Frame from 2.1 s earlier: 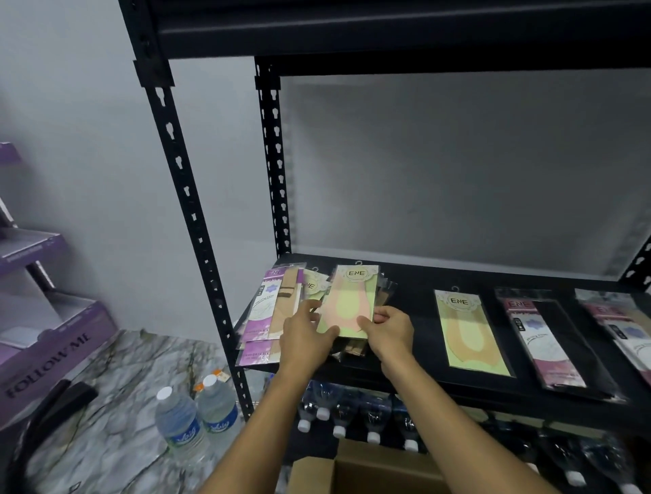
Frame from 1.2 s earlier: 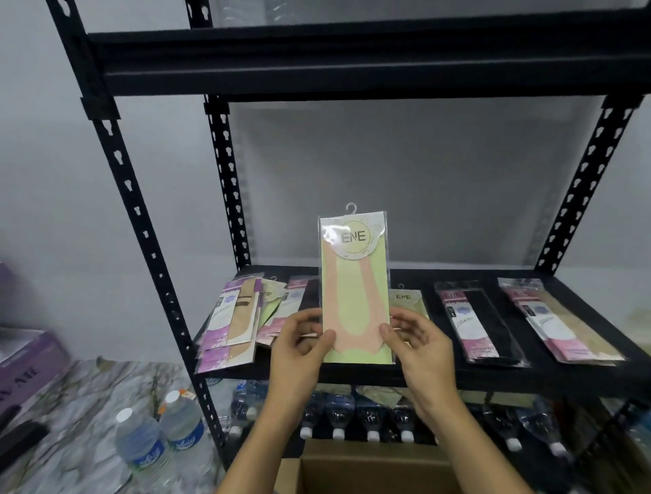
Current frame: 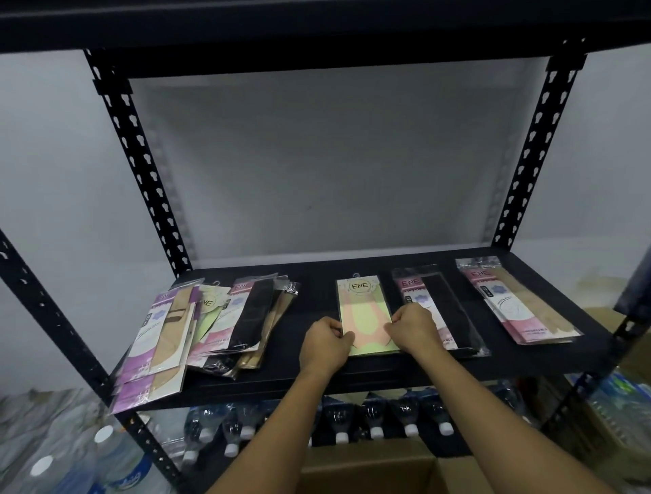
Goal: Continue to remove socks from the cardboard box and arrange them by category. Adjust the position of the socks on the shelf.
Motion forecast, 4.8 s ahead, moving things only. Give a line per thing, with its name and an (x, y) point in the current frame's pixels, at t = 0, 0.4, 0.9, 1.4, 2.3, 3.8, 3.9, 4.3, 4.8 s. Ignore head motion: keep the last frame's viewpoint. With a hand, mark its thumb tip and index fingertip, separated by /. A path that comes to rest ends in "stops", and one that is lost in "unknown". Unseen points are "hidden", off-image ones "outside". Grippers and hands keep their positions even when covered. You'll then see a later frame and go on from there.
pink-label pack of black stockings: (241, 315) (241, 315) (241, 315) (239, 314) (247, 285) (436, 290) (434, 297) (432, 305) (434, 304)
left hand: (350, 331)/(343, 328) (346, 330)/(335, 321) (211, 328)/(204, 319) (209, 341)/(195, 335) (224, 343)/(205, 328) (445, 335)/(424, 326) (444, 334)/(422, 329) (443, 334)/(418, 334) (331, 321)/(321, 318)
right hand: (390, 327)/(392, 329) (388, 321)/(394, 322) (285, 328)/(290, 329) (242, 334)/(255, 347) (261, 320)/(270, 317) (471, 318)/(475, 314) (469, 319)/(473, 317) (473, 320)/(481, 319) (399, 319)/(401, 313)

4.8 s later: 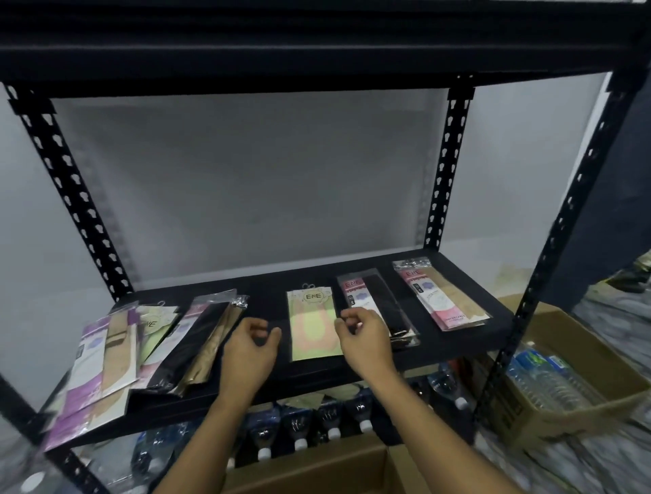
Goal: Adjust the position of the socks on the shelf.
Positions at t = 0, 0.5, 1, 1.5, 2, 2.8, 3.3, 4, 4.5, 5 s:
pink-label pack of black stockings: (185, 341) (185, 341) (181, 342) (186, 340) (212, 320) (286, 301) (323, 299) (383, 292) (376, 305) (376, 304)
purple-label pack of beige socks: (105, 356) (105, 356) (107, 353) (110, 354) (136, 345) (197, 323) (222, 325) (265, 329) (273, 336) (253, 322)
left hand: (276, 328)/(267, 326) (168, 351)/(158, 343) (104, 370)/(78, 367) (113, 375)/(69, 362) (113, 384)/(104, 374) (183, 381)/(168, 362) (205, 381)/(193, 358) (247, 372)/(229, 346) (256, 377)/(239, 350) (239, 353)/(223, 334)
right hand: (338, 319)/(340, 314) (231, 337)/(237, 335) (186, 347)/(199, 366) (183, 354)/(196, 351) (225, 338)/(235, 322) (308, 334)/(317, 312) (347, 326)/(356, 312) (404, 302)/(410, 292) (398, 305)/(405, 305) (407, 296)/(408, 295)

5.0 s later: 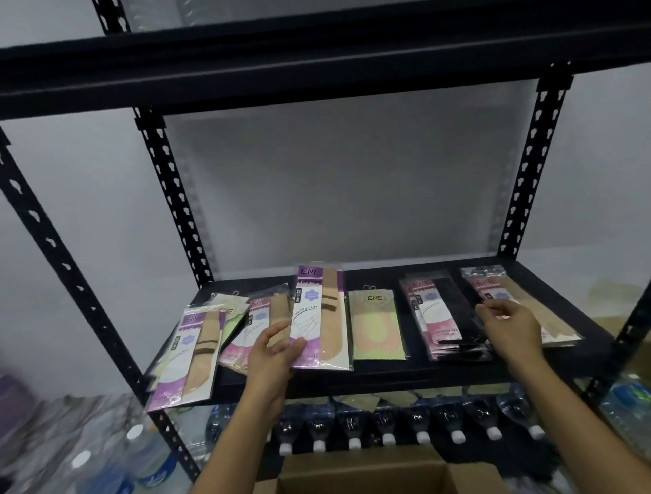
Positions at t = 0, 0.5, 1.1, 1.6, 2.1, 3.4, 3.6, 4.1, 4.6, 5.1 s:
purple-label pack of beige socks: (319, 317) (320, 323) (314, 332) stops
purple-label pack of beige socks: (189, 358) (189, 358) (189, 358) (189, 358) (195, 354) (228, 297) (254, 293) (336, 277) (355, 297) (347, 306)
pink-label pack of beige stockings: (256, 328) (256, 328) (256, 328) (256, 328) (256, 325) (310, 277) (338, 276) (425, 272) (521, 289) (517, 303)
left hand: (305, 345)/(292, 325) (308, 342)/(296, 330) (306, 331)/(296, 319) (204, 357)/(192, 351) (161, 394)/(145, 405) (197, 360)/(200, 356) (226, 355)/(230, 350) (314, 335)/(314, 333) (336, 345)/(333, 344) (330, 350)/(326, 348)
right hand: (478, 305)/(480, 304) (476, 303)/(477, 300) (454, 311)/(455, 308) (343, 335)/(342, 335) (273, 334)/(280, 353) (328, 317)/(341, 309) (357, 319)/(370, 309) (454, 315)/(466, 304) (558, 306)/(563, 303) (557, 317)/(564, 317)

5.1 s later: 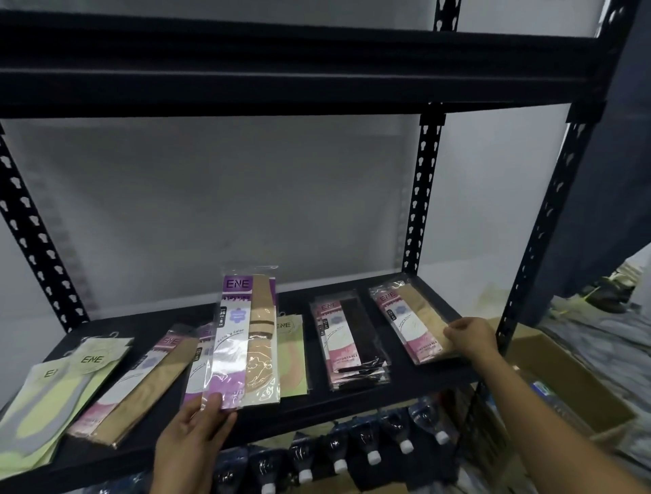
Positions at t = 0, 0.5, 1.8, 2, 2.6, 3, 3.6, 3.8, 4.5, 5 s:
purple-label pack of beige socks: (245, 340) (233, 339) (209, 372) stops
pink-label pack of beige stockings: (137, 387) (137, 387) (137, 387) (137, 387) (137, 387) (137, 387) (130, 385) (126, 387) (141, 364) (168, 354)
green pack of gray liner socks: (56, 401) (56, 401) (56, 401) (56, 401) (56, 401) (56, 401) (62, 402) (68, 416) (19, 440) (15, 430)
left hand: (219, 398)/(216, 395) (204, 404)/(201, 398) (189, 414)/(186, 418) (190, 408)/(183, 423) (120, 414)/(112, 428) outside (11, 463)/outside (5, 483)/outside outside outside
right hand: (446, 330)/(452, 329) (376, 331)/(378, 327) (282, 359)/(283, 352) (281, 365)/(281, 358) (247, 385)/(246, 380) (122, 430)/(130, 440) (115, 419)/(134, 420) (122, 423)/(130, 422) (159, 396)/(173, 376) (194, 389)/(200, 372)

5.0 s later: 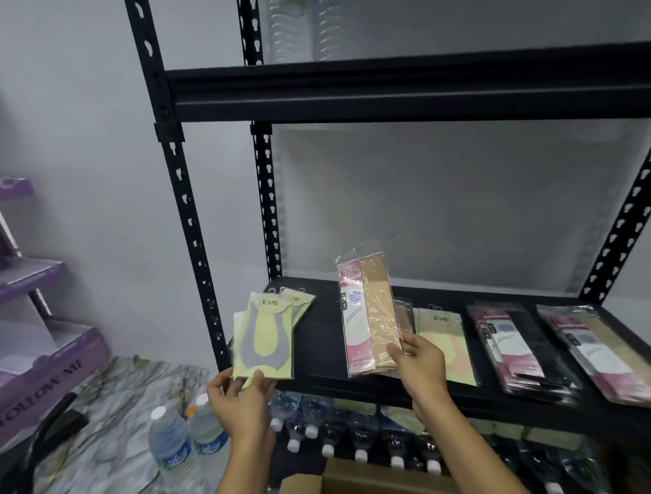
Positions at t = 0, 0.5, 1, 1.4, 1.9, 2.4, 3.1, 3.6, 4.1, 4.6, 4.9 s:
pink-label pack of beige stockings: (368, 313) (422, 303) (488, 303) (524, 305) (529, 309) (547, 311) (605, 330) (600, 351) stops
green pack of gray liner socks: (264, 335) (331, 303) (378, 287) (416, 286) (435, 293) (449, 298) (492, 321) (464, 327) (429, 316) (400, 322) (430, 322)
left hand: (262, 374)/(234, 371) (327, 361)/(302, 338) (372, 348)/(353, 323) (405, 352)/(396, 329) (422, 356)/(412, 335) (436, 364)/(422, 339) (479, 379)/(469, 353) (453, 380)/(445, 355) (418, 365)/(407, 346) (388, 363)/(380, 352) (417, 361)/(410, 348)
right hand: (388, 346)/(393, 334) (450, 349)/(459, 334) (525, 354)/(542, 346) (566, 364)/(581, 351) (576, 374)/(587, 358) (598, 372)/(611, 358) outside outside (633, 362)/(632, 358) (561, 350)/(564, 345) (567, 354)/(572, 349)

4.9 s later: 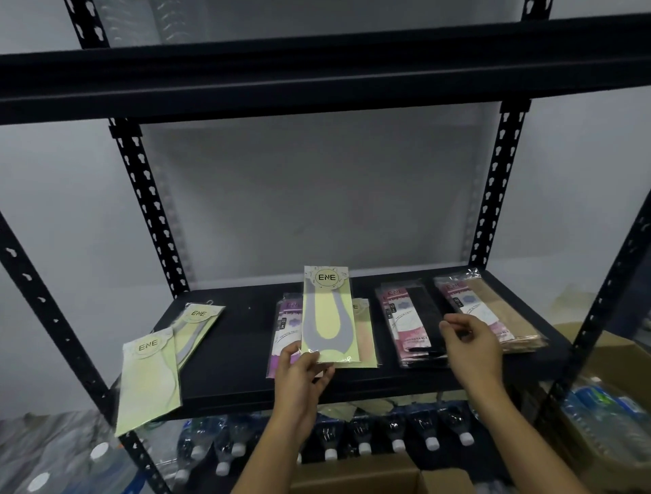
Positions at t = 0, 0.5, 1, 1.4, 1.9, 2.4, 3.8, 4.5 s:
green pack of gray liner socks: (329, 315) (350, 329) stops
green pack of white liner socks: (148, 380) (148, 380) (148, 380) (148, 380) (148, 380) (152, 376) (134, 354) (172, 338)
green pack of gray liner socks: (193, 330) (193, 330) (193, 330) (193, 330) (193, 330) (193, 330) (207, 334) (252, 318)
left hand: (316, 357)/(309, 345) (341, 361)/(332, 354) (344, 352)/(326, 336) (301, 355)/(295, 342) (138, 398)/(128, 399) (136, 418)/(131, 423) (102, 403)/(103, 395) (149, 388)/(149, 380)
right hand: (442, 322)/(444, 317) (437, 332)/(440, 325) (431, 339)/(433, 334) (366, 352)/(370, 343) (238, 369)/(241, 362) (208, 375)/(213, 367) (190, 352)/(218, 342) (259, 329)/(270, 322)

